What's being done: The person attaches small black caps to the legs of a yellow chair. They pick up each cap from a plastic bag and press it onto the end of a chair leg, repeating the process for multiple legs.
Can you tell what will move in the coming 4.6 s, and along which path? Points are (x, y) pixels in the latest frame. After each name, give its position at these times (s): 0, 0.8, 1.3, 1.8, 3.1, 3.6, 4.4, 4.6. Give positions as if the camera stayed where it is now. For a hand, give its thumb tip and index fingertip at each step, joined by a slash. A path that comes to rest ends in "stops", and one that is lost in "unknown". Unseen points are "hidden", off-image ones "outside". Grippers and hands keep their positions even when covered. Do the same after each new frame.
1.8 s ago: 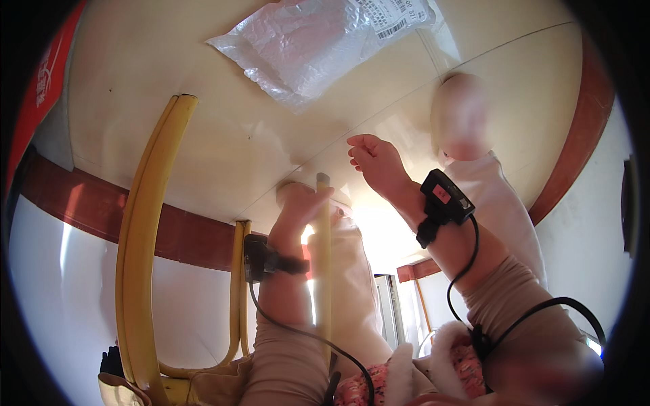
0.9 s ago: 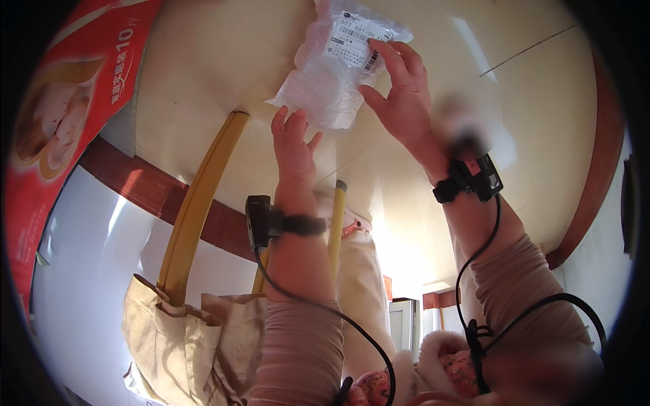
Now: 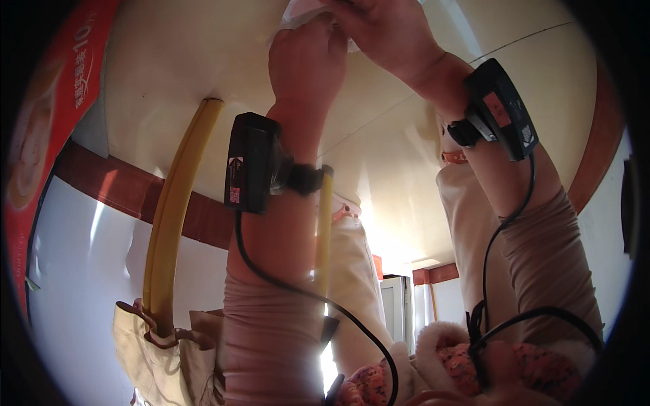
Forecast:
yellow metal chair: (203, 294) (203, 294) (203, 294) (203, 294) (254, 297) (266, 300) (301, 290) (293, 293)
plastic bag with label: (325, 10) (337, 1) (324, 1) (358, 25) stops
small black cap: hidden hidden (315, 30) (311, 79) (338, 98) (349, 105) (352, 127) (349, 124)
left hand: (342, 31)/(336, 29) (336, 11)/(334, 7) (337, 33)/(311, 26) (331, 79)/(312, 66) (292, 148)/(273, 138) (324, 171)/(306, 156) (347, 154)/(343, 154) (349, 158)/(341, 152)
right hand: (340, 9)/(334, 4) (321, 11)/(315, 6) outside (326, 62)/(327, 63) (347, 91)/(345, 89) (356, 102)/(358, 100) (359, 125)/(363, 125) (357, 122)/(359, 117)

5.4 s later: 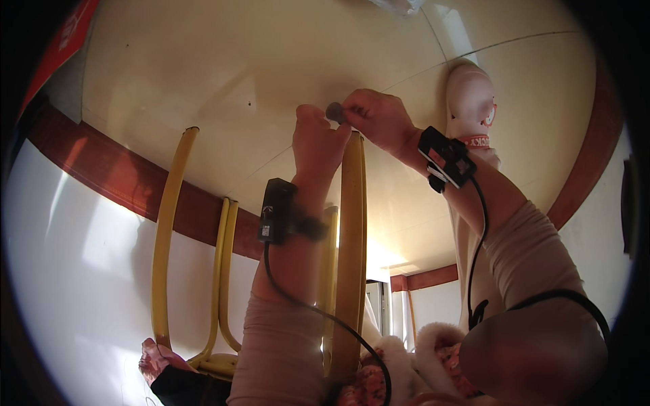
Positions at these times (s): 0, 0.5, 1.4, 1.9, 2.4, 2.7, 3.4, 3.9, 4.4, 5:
small black cap: (335, 112) (341, 110) (355, 137) (363, 150) (366, 159) (368, 160) (368, 167) (369, 170) (364, 163) (350, 142)
left hand: (341, 120)/(322, 118) (333, 117)/(332, 117) (353, 150)/(347, 153) (360, 162)/(354, 164) (358, 170)/(352, 168) (358, 166)/(358, 171) (356, 177)/(357, 182) (366, 191)/(358, 191) (360, 175)/(359, 173) (343, 149)/(341, 150)
right hand: (350, 112)/(346, 112) (353, 116)/(361, 119) (375, 144)/(380, 143) (378, 158)/(383, 156) (378, 172)/(386, 172) (375, 171)/(386, 173) (386, 181)/(393, 184) (386, 191)/(396, 198) (375, 170)/(380, 167) (365, 147)/(369, 145)

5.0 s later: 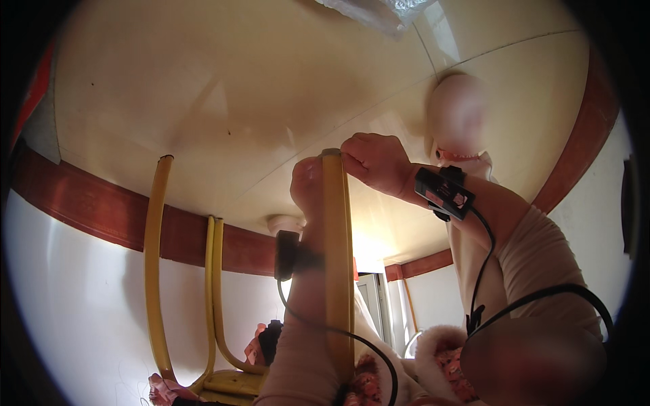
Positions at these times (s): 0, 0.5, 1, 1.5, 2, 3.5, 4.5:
small black cap: (331, 152) (323, 145) (332, 161) (326, 159) (324, 155) (338, 163) (347, 177)
left hand: (324, 159)/(322, 160) (307, 151)/(309, 150) (321, 172)/(320, 173) (315, 166)/(315, 164) (321, 155)/(316, 146) (337, 179)/(335, 170) (352, 201)/(350, 200)
right hand: (347, 158)/(350, 155) (339, 152)/(343, 149) (348, 176)/(354, 173) (332, 163)/(344, 156) (335, 156)/(334, 150) (358, 175)/(359, 172) (368, 196)/(370, 196)

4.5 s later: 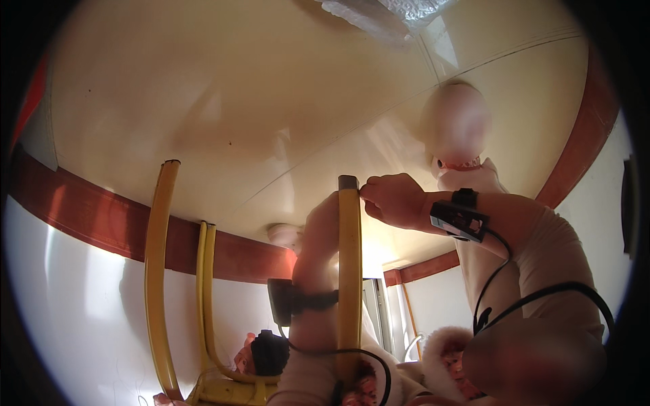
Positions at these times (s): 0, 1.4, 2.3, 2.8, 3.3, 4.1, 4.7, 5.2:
yellow metal chair: (262, 330) (290, 333) (270, 340) (267, 339) (285, 341) (276, 341) stops
plastic bag with label: (386, 14) (386, 14) (386, 14) (386, 14) (386, 14) outside (391, 22) (391, 22)
small black cap: (347, 183) (351, 163) (334, 203) (336, 211) (337, 215) (340, 224) stops
small black cap: hidden outside outside outside outside (327, 2) (276, 88) (255, 107)
left hand: (352, 208)/(350, 207) (203, 181)/(179, 194) (267, 177)/(245, 174) (286, 193)/(269, 183) (311, 177)/(283, 179) outside (271, 103)/(264, 98) (261, 122)/(251, 124)
right hand: (369, 203)/(372, 203) (361, 219)/(359, 207) (335, 247)/(339, 243) (338, 251)/(338, 248) (347, 208)/(347, 206) (332, 12)/(342, 7) (274, 100)/(283, 68) (269, 118)/(274, 107)

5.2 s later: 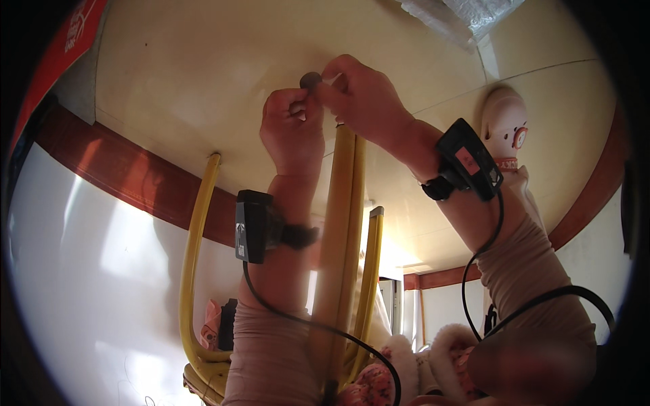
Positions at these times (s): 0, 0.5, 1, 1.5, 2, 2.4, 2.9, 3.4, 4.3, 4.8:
small black cap: (311, 81) (315, 83) (319, 106) (342, 123) (348, 129) (353, 132) (359, 137) (361, 141) (343, 131) (332, 130)
left hand: (316, 95)/(307, 96) (321, 97)/(305, 94) (308, 112)/(301, 115) (327, 131)/(319, 132) (341, 150)/(328, 144) (333, 135)/(342, 139) (357, 146)/(367, 149) (366, 167)/(372, 166) (330, 142)/(334, 142) (334, 131)/(332, 123)
right hand: (326, 92)/(332, 83) (324, 90)/(329, 85) (336, 114)/(343, 111) (365, 126)/(368, 120) (374, 137)/(378, 134) (382, 144)/(385, 145) (387, 156)/(390, 158) (382, 164)/(389, 167) (359, 138)/(363, 136) (343, 126)/(349, 128)

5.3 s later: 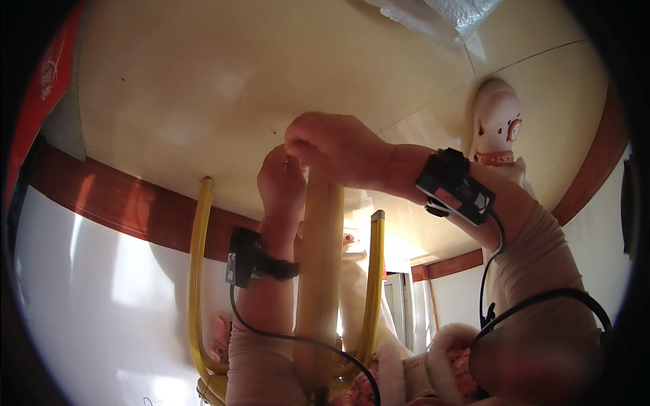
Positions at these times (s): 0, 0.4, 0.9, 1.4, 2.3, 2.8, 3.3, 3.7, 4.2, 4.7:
yellow metal chair: (300, 325) (300, 325) (300, 325) (300, 325) (300, 325) (302, 334) (312, 331) (306, 333) (318, 339) (314, 330)
small black cap: (378, 215) (378, 215) (378, 215) (378, 215) (378, 215) (375, 210) (372, 209) (356, 215) (338, 222) hidden
small black cap: (323, 144) (325, 144) (319, 139) (324, 140) (320, 137) (323, 135) (350, 133) (375, 144) (402, 167) (394, 180)
left hand: (299, 152)/(300, 146) (304, 150)/(305, 146) (310, 153)/(316, 154) (306, 160)/(310, 160) (297, 139)/(315, 130) (216, 168)/(205, 165) (211, 228)/(206, 249) (221, 219)/(209, 242) (258, 199)/(230, 224) (276, 194)/(227, 215)
right hand: (297, 149)/(302, 147) (342, 135)/(343, 135) (335, 145)/(337, 138) (316, 160)/(318, 147) (332, 153)/(306, 142) (338, 181)/(309, 182) (370, 178)/(354, 176) (391, 190)/(383, 185) (413, 219)/(412, 211) (398, 230)/(402, 224)

